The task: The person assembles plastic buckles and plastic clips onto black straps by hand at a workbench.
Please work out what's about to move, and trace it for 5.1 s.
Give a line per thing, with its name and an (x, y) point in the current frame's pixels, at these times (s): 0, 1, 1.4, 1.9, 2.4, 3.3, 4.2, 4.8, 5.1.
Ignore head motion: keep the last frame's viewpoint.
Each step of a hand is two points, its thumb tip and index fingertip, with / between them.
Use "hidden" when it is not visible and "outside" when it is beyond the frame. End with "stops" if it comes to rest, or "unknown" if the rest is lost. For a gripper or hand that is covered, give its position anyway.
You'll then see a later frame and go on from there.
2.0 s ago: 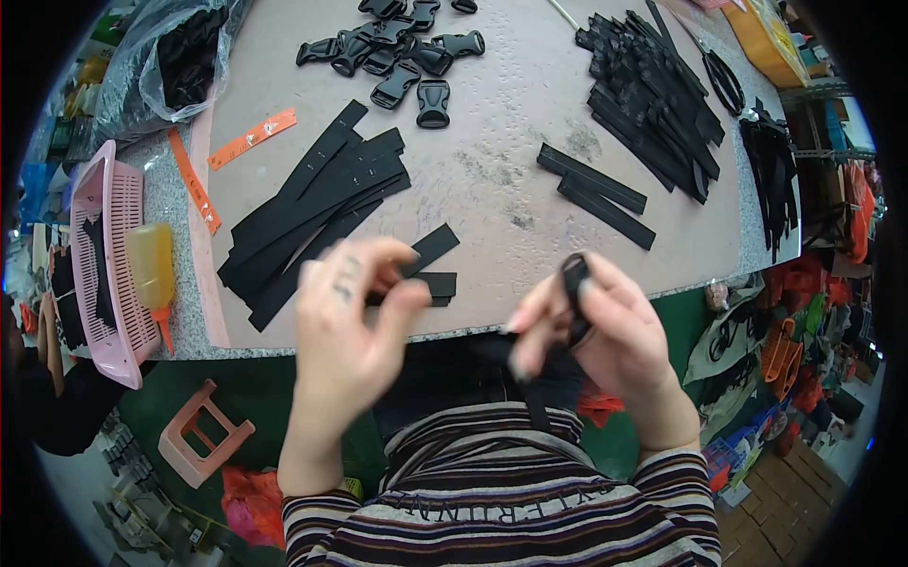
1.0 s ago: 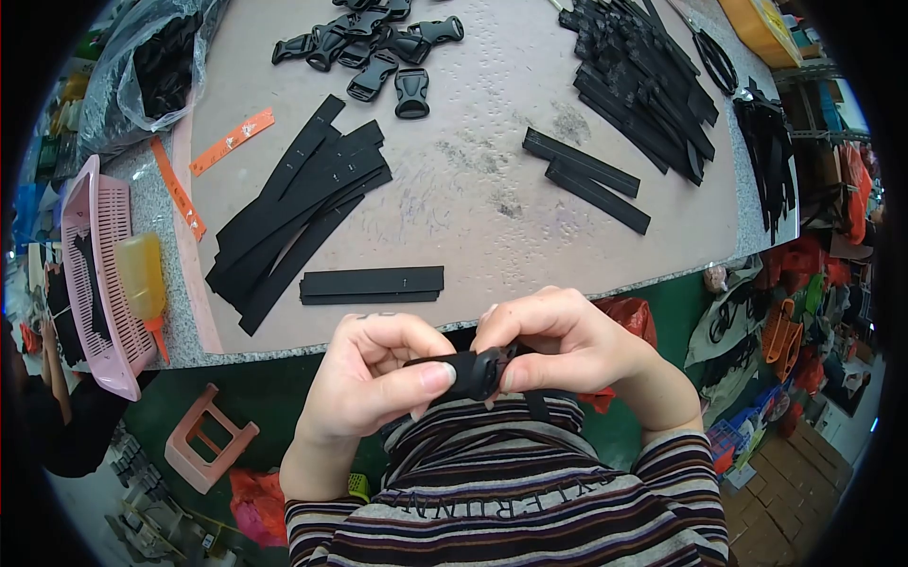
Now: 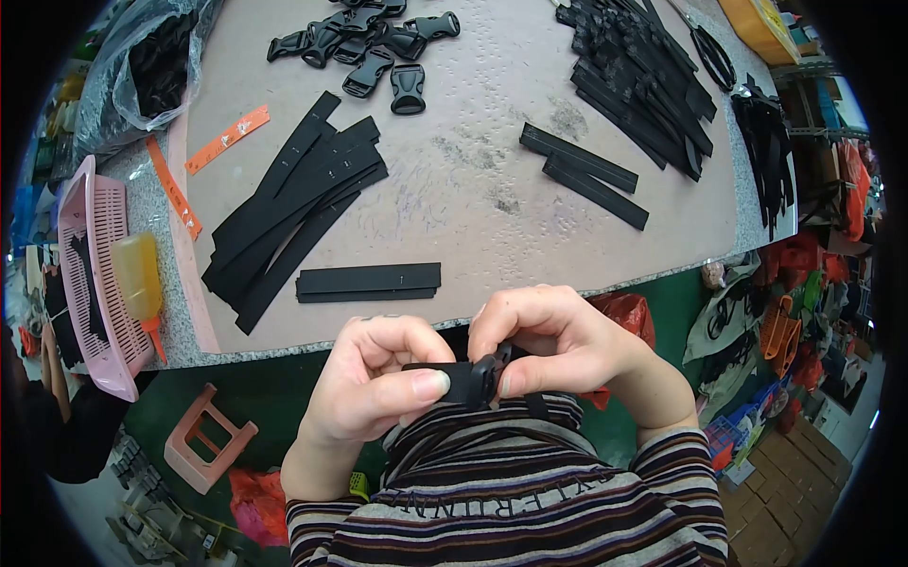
black plastic buckle with strap: (488, 376) (504, 381) (488, 381) (482, 360) (482, 338) (472, 358) (497, 384) (506, 402) (523, 390)
short black strap: (445, 380) (449, 391) (502, 401) (477, 329) (469, 326) (459, 319) (417, 401) (430, 426) (431, 408)
left hand: (433, 378)/(445, 376) (456, 405)/(466, 390) (455, 383)/(476, 332) (460, 394)/(444, 372) (438, 359)/(420, 345) (464, 377)/(431, 311) (465, 377)/(475, 354) (470, 384)/(458, 384) (280, 392)/(458, 345)
right hand: (501, 395)/(476, 368) (510, 384)/(493, 375) (496, 385)/(483, 376) (491, 372)/(499, 347) (498, 351)/(494, 333) (489, 375)/(489, 351) (518, 382)/(496, 372) (524, 417)/(505, 390) (499, 423)/(501, 386)

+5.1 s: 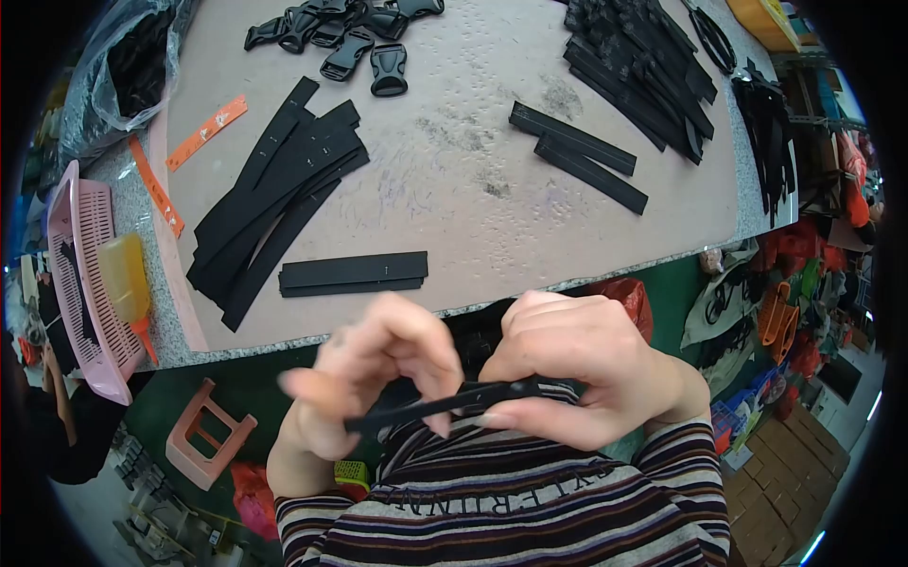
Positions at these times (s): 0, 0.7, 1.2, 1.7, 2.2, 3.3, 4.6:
black plastic buckle with strap: (514, 390) (505, 363) (576, 326) (830, 109) hidden hidden hidden
short black strap: (414, 411) (406, 376) (496, 322) (819, 89) hidden hidden hidden
black plastic buckle: (389, 69) (389, 69) (389, 69) (389, 69) (389, 69) (437, 191) (406, 252)
long black strap: hidden hidden hidden hidden hidden (289, 174) (346, 283)
left hand: (250, 402)/(445, 340) (441, 364)/(424, 363) (474, 290)/(470, 306) (452, 298)/(454, 258) (469, 320)/(477, 300) (305, 171)/(292, 156) (333, 281)/(330, 260)
right hand: (488, 425)/(490, 386) (477, 387)/(475, 371) (537, 345)/(539, 347) (822, 96)/(826, 105) (693, 82)/(699, 66) (426, 218)/(438, 182) (401, 272)/(399, 237)

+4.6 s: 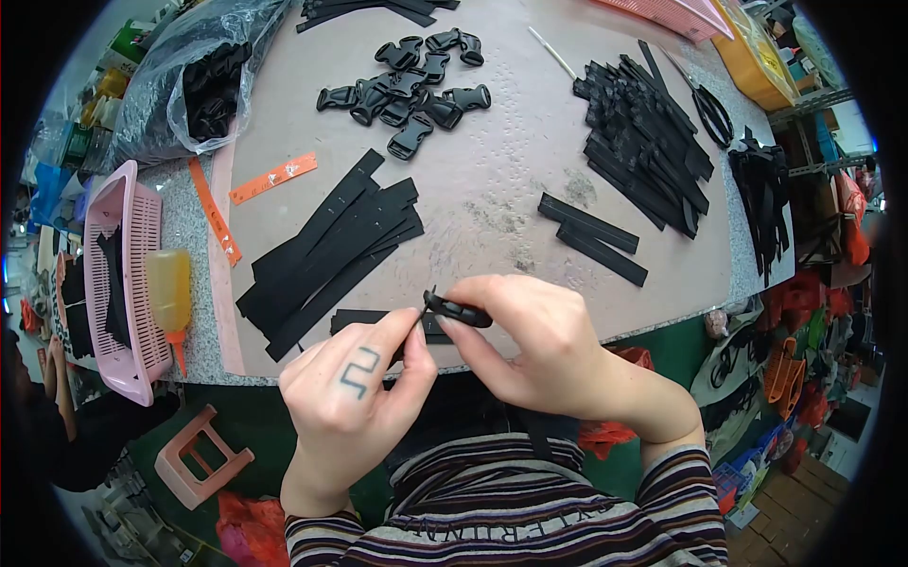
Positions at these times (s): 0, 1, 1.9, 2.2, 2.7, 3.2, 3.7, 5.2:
black plastic buckle: (458, 310) (466, 351) (483, 400) (521, 376) (466, 366) (501, 393) (501, 402) (501, 409)
long black strap: (414, 329) (393, 360) (413, 407) (480, 435) (519, 381) (546, 377) stops
short black strap: (366, 320) (366, 320) (366, 320) (366, 320) (431, 327) (459, 384) (470, 393) (464, 406)
left hand: (402, 326)/(406, 310) (429, 362)/(413, 320) (455, 414)/(430, 407) (514, 431)/(497, 416) (415, 335)/(404, 326) (445, 390)/(457, 386) (459, 401)/(473, 400) (467, 424)/(472, 416)
right hand: (456, 324)/(460, 298) (478, 368)/(464, 337) (489, 417)/(461, 386) (531, 398)/(492, 408) (476, 378)/(469, 369) (511, 397)/(490, 396) (509, 408)/(490, 404) (512, 414)/(498, 408)

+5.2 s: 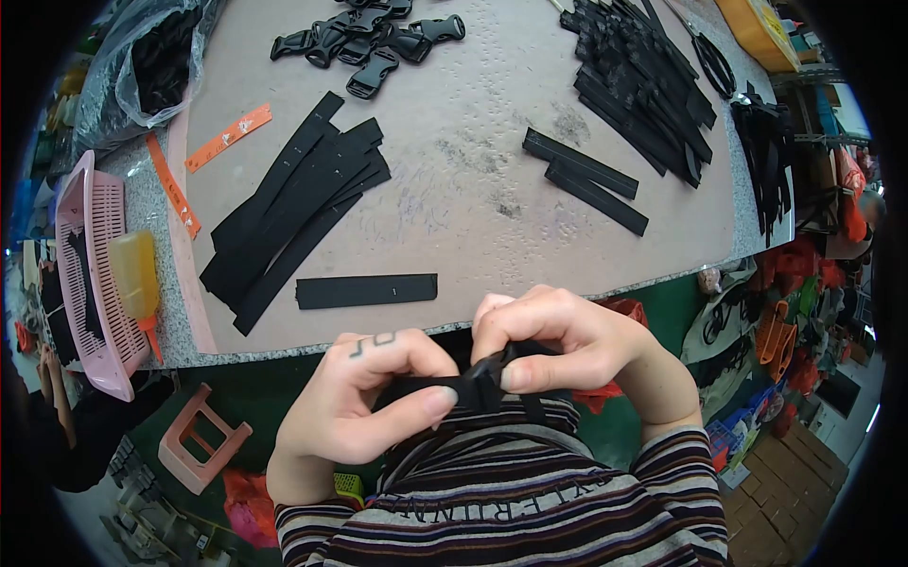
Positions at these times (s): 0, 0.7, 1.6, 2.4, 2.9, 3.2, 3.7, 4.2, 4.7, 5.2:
black plastic buckle: (487, 380) (495, 362) (461, 336) (428, 368) (368, 457) (353, 450) (344, 417) (401, 413) (415, 423) (454, 455)
long black strap: (539, 350) (535, 347) (521, 371) hidden hidden hidden hidden hidden hidden (418, 342)
short black strap: (433, 391) (473, 391) (463, 294) (314, 431) (269, 524) (202, 459) (213, 446) (264, 441) (296, 447) (326, 459)
left hand: (447, 401)/(453, 390) (452, 400)/(457, 362) (425, 354)/(415, 345) (383, 388)/(363, 323) (323, 482)/(335, 444) (324, 477)/(318, 424) (308, 415)/(338, 416) (377, 405)/(380, 408) (363, 426)/(351, 378) (183, 363)/(263, 337)
right hand: (499, 389)/(483, 380) (490, 380)/(483, 370) (473, 360)/(474, 336) (468, 374)/(450, 360) (393, 443)/(393, 442) (363, 456)/(386, 441) (355, 439)/(357, 428) (426, 433)/(402, 426) (429, 439)/(418, 427) (463, 468)/(439, 441)

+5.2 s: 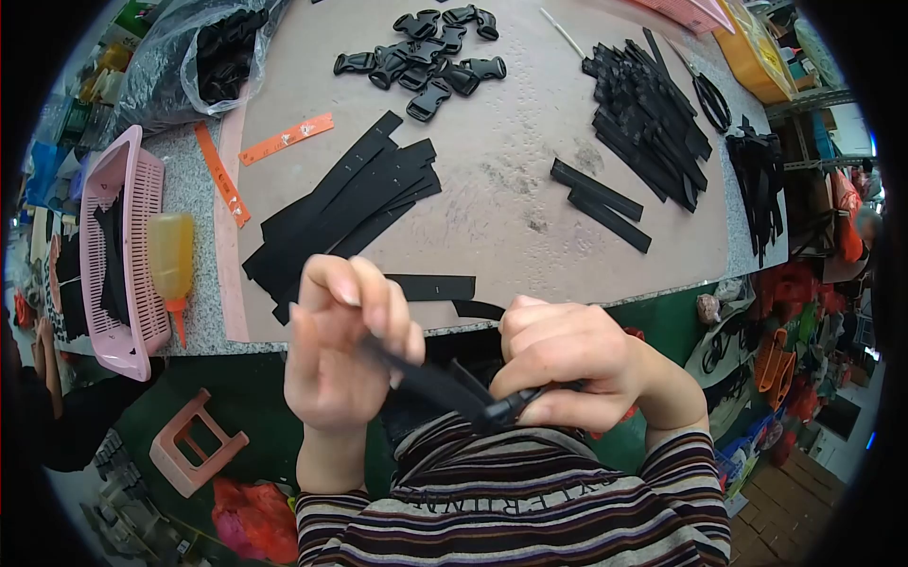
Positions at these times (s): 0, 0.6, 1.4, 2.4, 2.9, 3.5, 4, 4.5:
black plastic buckle: (508, 408) (482, 360) (494, 353) (508, 360) (517, 356) (542, 341) (672, 261) hidden
long black strap: (482, 310) (540, 356) (549, 348) (548, 366) (555, 360) (561, 346) (693, 284) hidden
short black strap: (430, 380) (404, 329) (416, 326) (431, 351) (432, 351) (466, 335) (653, 234) hidden
left hand: (265, 313)/(348, 298) (453, 332)/(452, 356) (434, 325)/(462, 346) (461, 355)/(437, 342) (464, 337)/(447, 340) (487, 327)/(471, 335) (508, 271)/(511, 262) (480, 316)/(486, 311)
right hand: (514, 421)/(496, 394) (496, 385)/(485, 360) (503, 376)/(487, 357) (492, 389)/(494, 352) (502, 385)/(492, 357) (516, 350)/(536, 356) (664, 275)/(666, 247) (719, 164)/(727, 158)

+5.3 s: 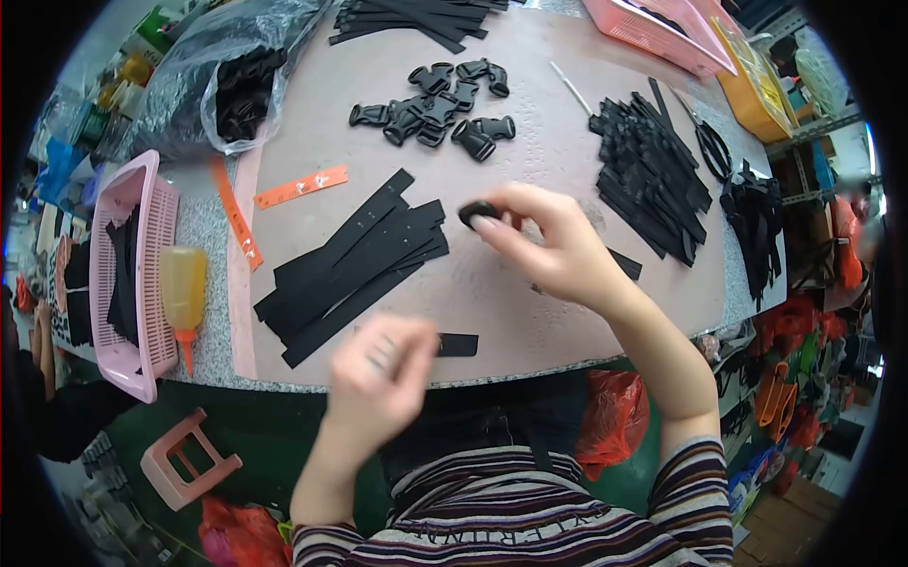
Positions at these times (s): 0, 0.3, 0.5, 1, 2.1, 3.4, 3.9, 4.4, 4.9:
black plastic buckle: (481, 215) (497, 268) (492, 267) (480, 258) (479, 297) (478, 323) (478, 356) (487, 386) (541, 372)
long black strap: hidden (389, 246) (399, 246) (395, 318) (417, 335) (437, 327) (410, 363) (422, 387) (526, 419)
left hand: (424, 335)/(425, 330) (396, 259)/(380, 245) (396, 271)/(379, 264) (406, 299)/(404, 289) (434, 320)/(439, 300) (437, 329)/(448, 297) (448, 365)/(438, 337) (458, 400)/(440, 387) (527, 419)/(521, 401)
right hand: (485, 232)/(477, 218) (503, 268)/(485, 234) (494, 268)/(482, 246) (475, 261)/(467, 249) (463, 318)/(485, 288) (469, 343)/(479, 310) (490, 368)/(470, 342) (499, 394)/(475, 377) (546, 384)/(520, 383)

